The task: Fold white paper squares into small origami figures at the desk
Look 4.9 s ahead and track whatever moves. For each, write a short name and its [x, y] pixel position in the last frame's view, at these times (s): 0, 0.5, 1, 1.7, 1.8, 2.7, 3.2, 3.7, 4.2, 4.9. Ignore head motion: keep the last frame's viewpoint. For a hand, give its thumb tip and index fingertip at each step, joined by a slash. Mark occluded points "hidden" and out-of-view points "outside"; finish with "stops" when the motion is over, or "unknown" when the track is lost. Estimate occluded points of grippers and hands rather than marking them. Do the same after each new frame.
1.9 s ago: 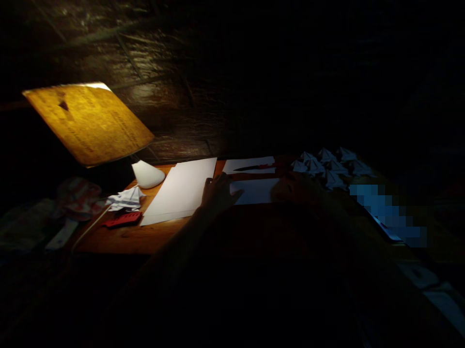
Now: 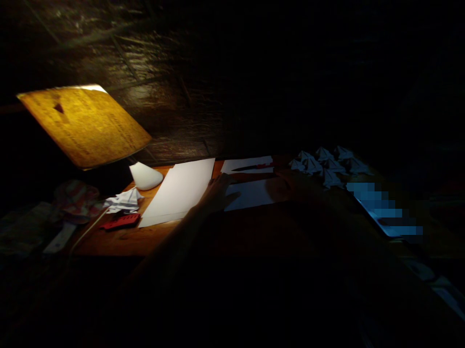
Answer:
left hand: [238, 193]/[236, 183] [237, 190]/[235, 185] [235, 182]/[233, 183] [233, 181]/[228, 183] [231, 179]/[228, 180] [255, 196]/[255, 184] [252, 199]/[253, 193] [256, 200]/[256, 187] stops
right hand: [278, 189]/[275, 174] [278, 186]/[276, 184] [282, 173]/[281, 174] [283, 173]/[281, 172] [284, 174]/[282, 175] [280, 180]/[280, 177] [261, 185]/[265, 181] [259, 194]/[260, 187] [256, 192]/[256, 186] [256, 196]/[256, 186]

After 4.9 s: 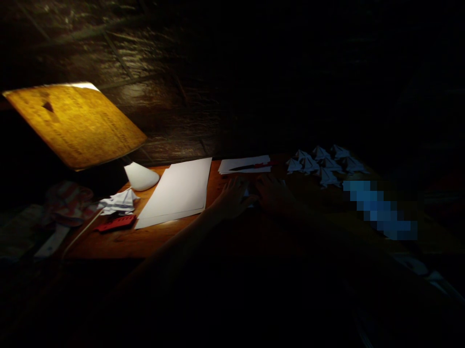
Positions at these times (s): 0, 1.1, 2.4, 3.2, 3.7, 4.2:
left hand: [256, 198]/[253, 184] [244, 193]/[239, 186] [252, 197]/[253, 190] stops
right hand: [254, 196]/[254, 185] [273, 181]/[274, 182] [254, 190]/[256, 186] stops

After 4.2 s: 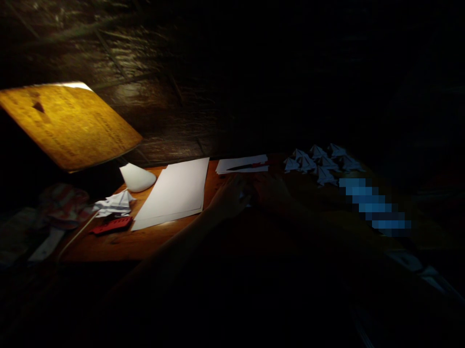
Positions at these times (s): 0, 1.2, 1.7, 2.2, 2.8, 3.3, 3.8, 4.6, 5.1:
small white paper sheet: [251, 194] [250, 194] [250, 193] [251, 192] [246, 199] [250, 198] [250, 175] [260, 191] [258, 198]
left hand: [248, 196]/[248, 191] [237, 190]/[227, 187] [237, 190]/[228, 184] [233, 189]/[228, 181] [233, 190]/[229, 188] [230, 184]/[229, 185] [203, 161]/[212, 166] [243, 169]/[243, 170] [251, 173]/[249, 172]
right hand: [251, 189]/[252, 186] [278, 179]/[278, 178] [280, 180]/[280, 182] [273, 182]/[276, 179] [262, 188]/[265, 183] [264, 190]/[270, 187] [267, 172]/[274, 173] [264, 174]/[266, 168] [260, 178]/[263, 174]

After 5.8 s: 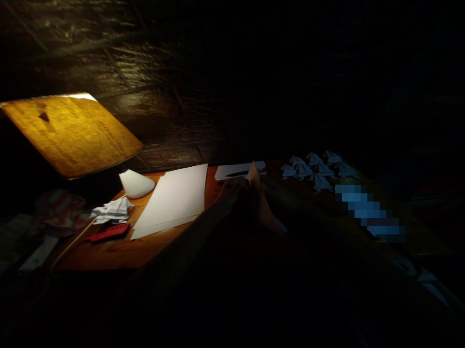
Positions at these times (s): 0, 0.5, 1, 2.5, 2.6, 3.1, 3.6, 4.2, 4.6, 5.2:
small white paper sheet: [262, 201] [259, 206] [247, 205] [259, 192] [264, 194] [255, 186] [252, 179] [251, 175] [256, 183] [243, 171]
left hand: [242, 178]/[243, 189] [254, 182]/[252, 191] [248, 184]/[248, 185] [240, 175]/[246, 173] [237, 170]/[249, 175] [245, 181]/[240, 172] [251, 180]/[247, 180] [246, 176]/[245, 178] [238, 183]/[240, 162] [222, 165]/[220, 165]
right hand: [259, 186]/[250, 181] [254, 194]/[249, 181] [257, 178]/[257, 171] [270, 178]/[269, 179] [270, 179]/[268, 180] [265, 173]/[263, 179] [261, 180]/[263, 183] [261, 181]/[266, 186] [264, 173]/[269, 183] [263, 175]/[272, 180]

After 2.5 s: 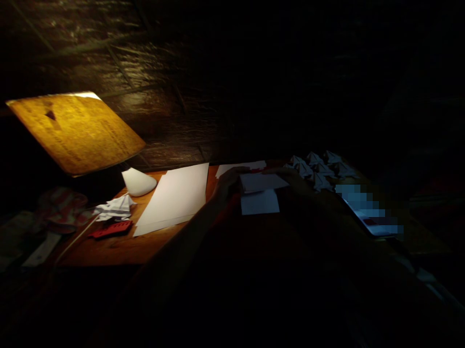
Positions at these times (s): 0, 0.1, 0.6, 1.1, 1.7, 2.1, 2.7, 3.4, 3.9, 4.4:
small white paper sheet: [260, 190] [265, 193] [256, 185] [253, 178] [252, 174] [257, 181] [244, 170] [249, 169] [251, 163] [254, 171]
left hand: [241, 174]/[247, 172] [238, 168]/[250, 174] [246, 179]/[241, 171] [252, 179]/[248, 179] [247, 175]/[246, 177] [239, 182]/[241, 161] [223, 163]/[222, 164] [226, 163]/[225, 164] [236, 170]/[234, 163] [231, 166]/[231, 167]
right hand: [271, 177]/[270, 178] [270, 178]/[268, 179] [266, 172]/[264, 178] [262, 179]/[264, 182] [261, 180]/[267, 185] [265, 172]/[270, 182] [264, 174]/[273, 179] [273, 171]/[278, 165] unknown

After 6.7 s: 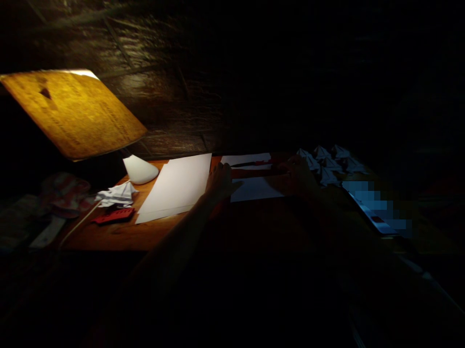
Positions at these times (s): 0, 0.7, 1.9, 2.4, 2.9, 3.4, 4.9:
left hand: [241, 183]/[233, 175] [254, 191]/[251, 188] [259, 199]/[251, 188] [258, 199]/[250, 187] [252, 202]/[250, 185] [239, 202]/[250, 185] [262, 196]/[264, 179]
right hand: [283, 176]/[278, 169] [269, 188]/[278, 184] [268, 191]/[278, 180] [268, 191]/[277, 177] [278, 194]/[277, 180] [290, 198]/[276, 181] [264, 195]/[263, 179]

